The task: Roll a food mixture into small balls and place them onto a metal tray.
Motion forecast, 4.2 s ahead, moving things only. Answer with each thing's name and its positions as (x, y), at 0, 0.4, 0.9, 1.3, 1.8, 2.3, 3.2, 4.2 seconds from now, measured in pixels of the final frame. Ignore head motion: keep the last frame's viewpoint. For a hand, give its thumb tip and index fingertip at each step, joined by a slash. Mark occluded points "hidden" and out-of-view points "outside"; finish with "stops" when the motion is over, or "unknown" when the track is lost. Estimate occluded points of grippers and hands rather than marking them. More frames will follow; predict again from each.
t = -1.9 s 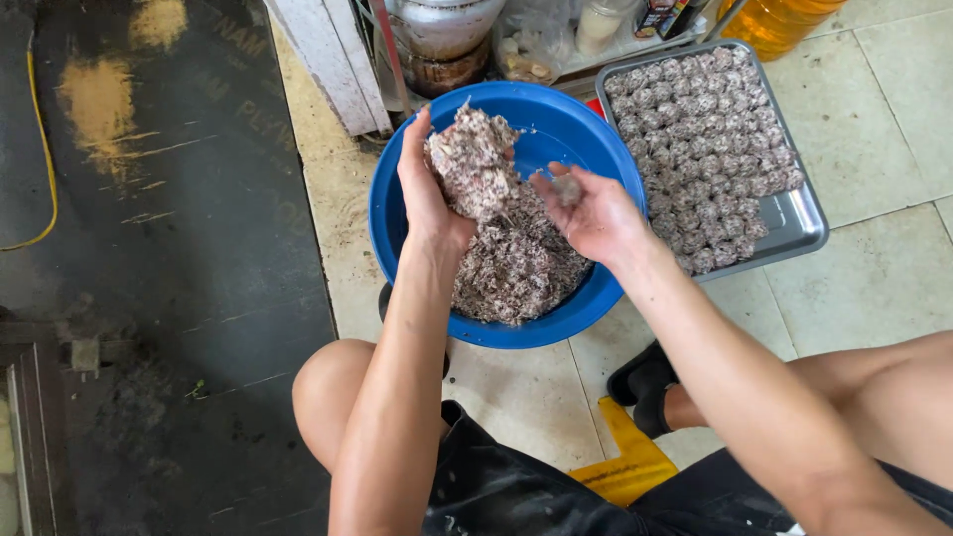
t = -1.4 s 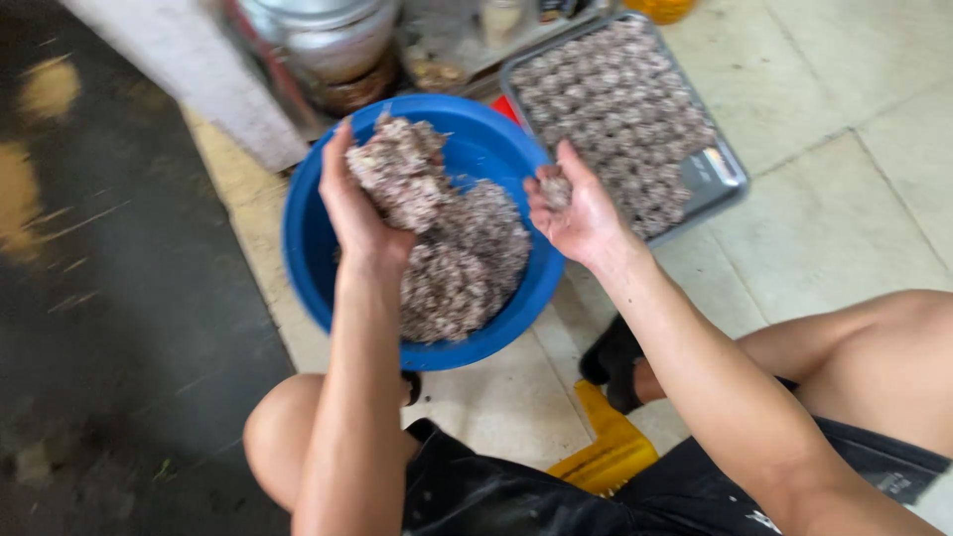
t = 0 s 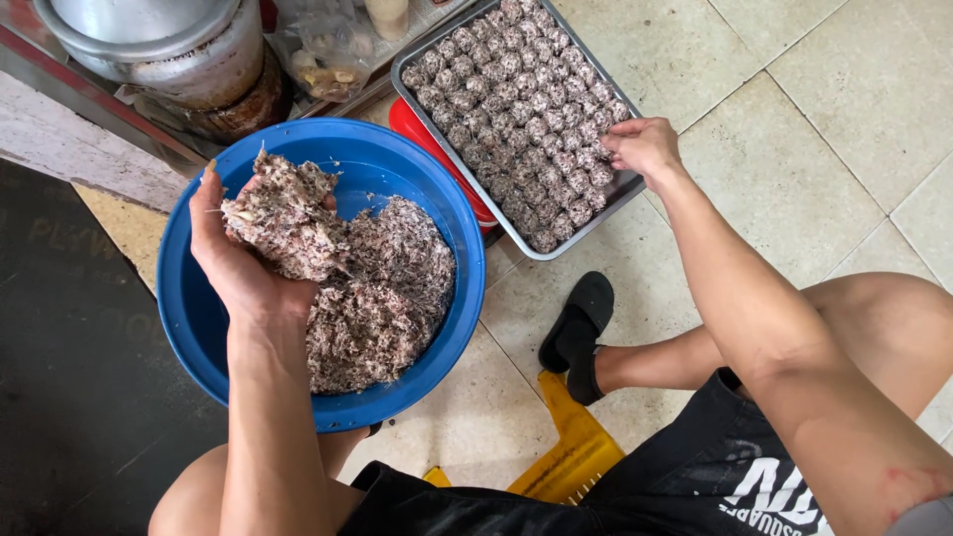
large lump of meat mixture: (286, 219) (317, 234) (293, 271) (296, 276) (303, 272) (318, 274) (322, 280) (303, 274)
small meatball: hidden hidden hidden hidden hidden (334, 187) (398, 176) (426, 209)
left hand: (200, 175)/(269, 151) (250, 180)/(293, 191) (245, 216)/(259, 201) (221, 216)/(291, 198) (242, 217)/(287, 201) (285, 232)/(292, 218) (287, 225)/(306, 210) (269, 223)/(284, 215)
right hand: (606, 140)/(608, 134) (533, 116)/(525, 114) (248, 231)/(284, 239) (225, 213)/(300, 225) (225, 218)/(282, 223) (282, 154)/(294, 178) (387, 129)/(363, 161) (406, 157)/(399, 167)

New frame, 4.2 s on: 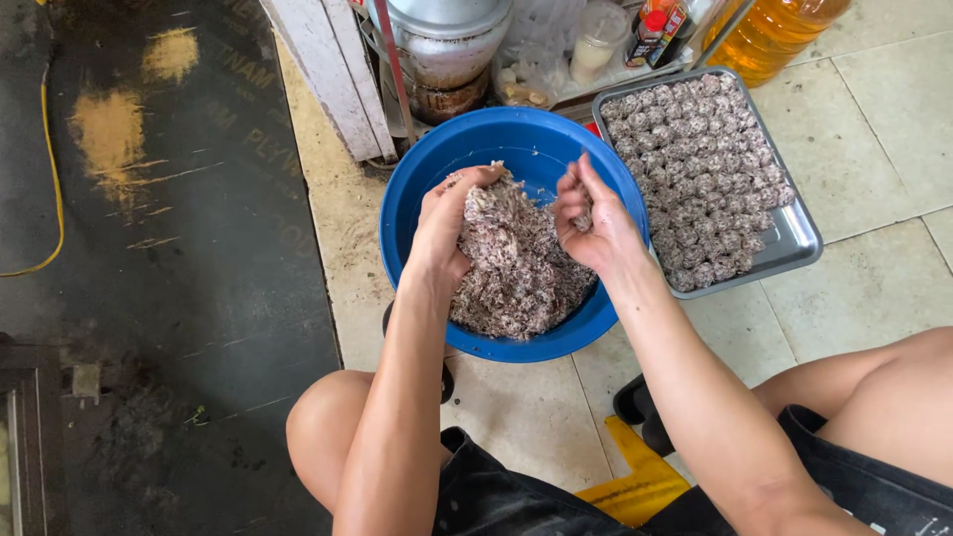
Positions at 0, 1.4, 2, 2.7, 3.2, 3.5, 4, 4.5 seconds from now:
large lump of meat mixture: (493, 220) (489, 203) (501, 193) (506, 205) (507, 216) (504, 224) (504, 222) (495, 218)
small meatball: (581, 213) (604, 211) (795, 220) hidden hidden hidden hidden hidden
left hand: (491, 170)/(500, 169) (475, 142)/(495, 149) (497, 140)/(512, 142) (499, 146)/(511, 153) (476, 155)/(498, 157) (474, 158)/(515, 167) (478, 152)/(516, 161) (482, 155)/(493, 157)
right hand: (582, 165)/(575, 171) (610, 174)/(617, 210) (819, 181)/(802, 208) (763, 175)/(762, 165) (487, 186)/(499, 181) (482, 164)/(500, 179) (484, 157)/(503, 176) (570, 125)/(549, 137)

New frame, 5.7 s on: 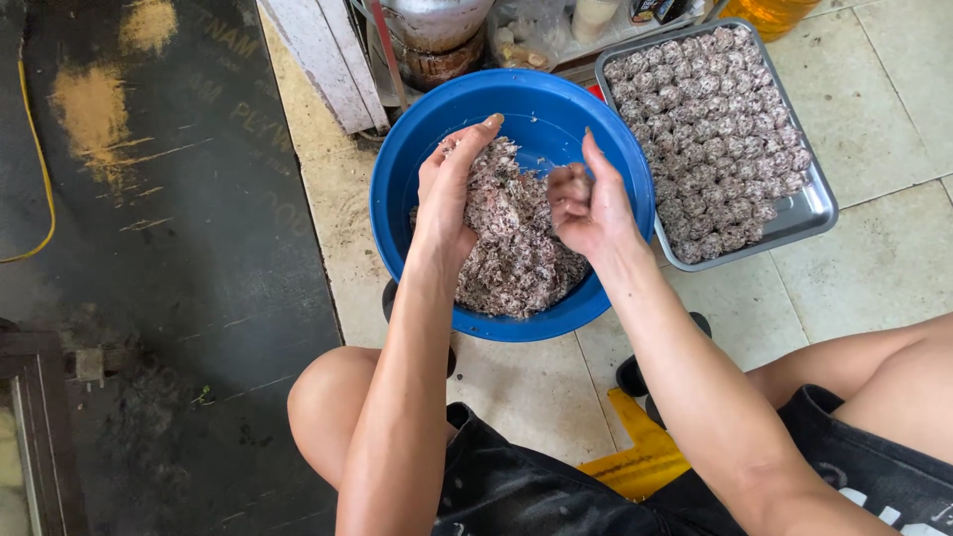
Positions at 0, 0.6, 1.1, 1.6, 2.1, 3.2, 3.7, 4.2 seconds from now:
large lump of meat mixture: (493, 191) (488, 187) (486, 184) (490, 176) (490, 186) (497, 158) (512, 156) (502, 168)
small meatball: (570, 191) (574, 196) (592, 187) (770, 155) (806, 181) hidden hidden hidden
left hand: (487, 122)/(495, 125) (477, 118)/(490, 120) (473, 118)/(484, 109) (487, 104)/(493, 96) (490, 112)/(491, 115) (456, 110)/(495, 104) (470, 122)/(497, 128) (474, 124)/(496, 138)
right hand: (595, 140)/(577, 167) (592, 147)/(574, 175) (612, 148)/(590, 166) (803, 132)/(770, 134) (793, 175)/(793, 170) (537, 173)/(534, 149) (489, 96)/(508, 123) (483, 103)/(511, 133)

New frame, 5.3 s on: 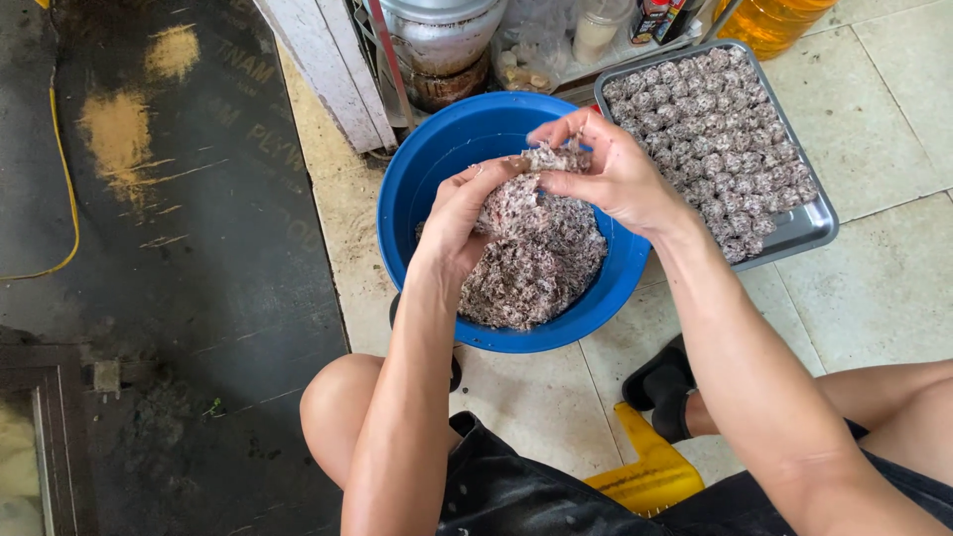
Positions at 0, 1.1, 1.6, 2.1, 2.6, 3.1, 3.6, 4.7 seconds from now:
large lump of meat mixture: (511, 205) (507, 203) (494, 188) (488, 183) (489, 180) (485, 180) (506, 162) (504, 163)
small meatball: (558, 158) (583, 168) (577, 200) (577, 180) (561, 186) (586, 198) (711, 198) (768, 220)
left hand: (508, 164)/(522, 162) (509, 166)/(518, 166) (489, 149)/(505, 147) (477, 140)/(495, 138) (475, 143)/(492, 138) (474, 135)/(491, 133) (495, 119)/(513, 115) (499, 118)/(509, 118)
right hand: (544, 180)/(549, 139) (567, 150)/(560, 149) (568, 149)/(557, 155) (575, 166)/(559, 163) (592, 136)/(562, 174) (601, 144)/(591, 186) (725, 169)/(710, 183) (772, 206)/(770, 197)

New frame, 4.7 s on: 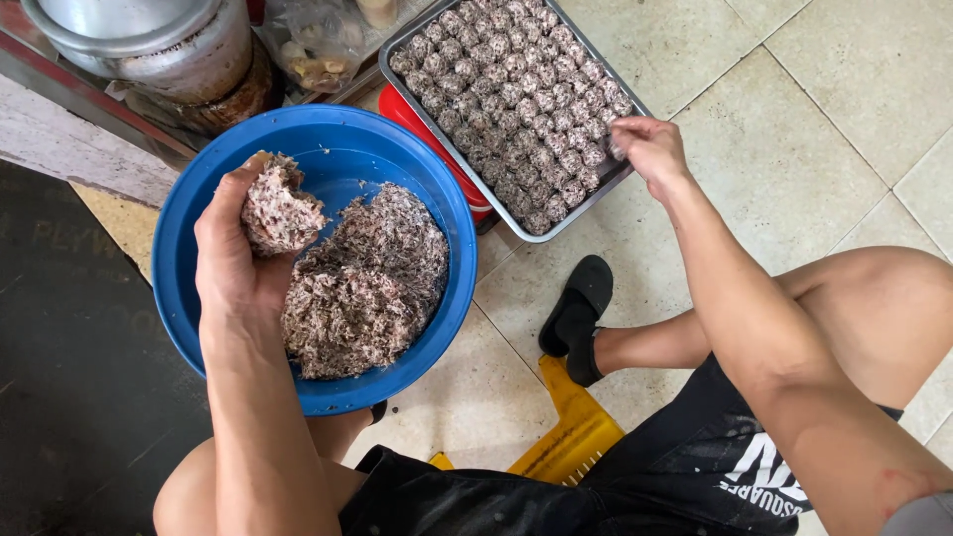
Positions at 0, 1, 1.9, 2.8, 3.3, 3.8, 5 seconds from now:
large lump of meat mixture: (278, 207) (299, 224) (278, 245) (260, 260) (223, 282) (163, 305) (229, 198)
small meatball: hidden hidden hidden (362, 190) (331, 214) (402, 200) (413, 203)
left hand: (241, 164)/(263, 155) (241, 172)/(281, 175) (222, 213)/(271, 232) (203, 195)/(249, 193) (145, 235)/(205, 220) (56, 285)/(120, 254) (151, 147)/(209, 138)
right hand: (617, 130)/(614, 121) (449, 142)/(441, 131) (202, 220)/(278, 231) (356, 145)/(345, 156) (335, 168)/(312, 178) (388, 142)/(395, 182) (417, 144)/(406, 178)

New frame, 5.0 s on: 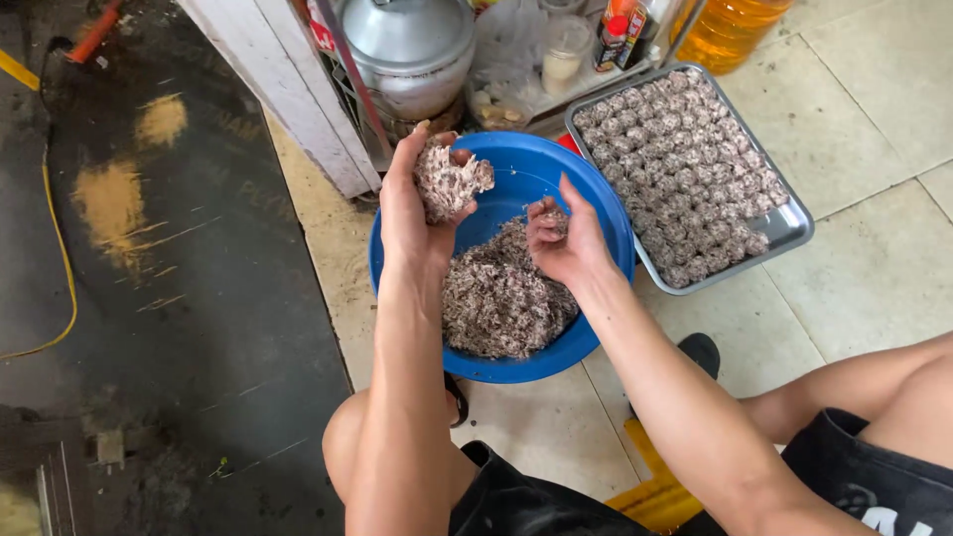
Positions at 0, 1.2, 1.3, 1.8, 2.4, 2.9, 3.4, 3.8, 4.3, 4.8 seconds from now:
large lump of meat mixture: (448, 179) (491, 182) (490, 183) (470, 190) (475, 196) (474, 201) (464, 191) (457, 190) stops
small meatball: (552, 223) (754, 227) (748, 222) hidden hidden hidden hidden hidden hidden hidden
small meatball: hidden hidden hidden hidden (480, 166) (576, 160) (552, 237) (529, 225) (560, 233) (551, 235)
left hand: (417, 130)/(449, 132) (475, 129)/(499, 141) (476, 128)/(498, 141) (438, 162)/(466, 156) (440, 158)/(478, 174) (439, 161)/(477, 166) (428, 148)/(465, 153) (420, 148)/(459, 150) stops
right hand: (569, 176)/(553, 201) (749, 218)/(751, 212) (750, 215)/(752, 209) (442, 185)/(452, 159) (432, 150)/(484, 179) (588, 107)/(556, 145) (539, 191)/(534, 208) (535, 214)/(522, 218) (552, 180)/(565, 218) (551, 192)/(549, 219)

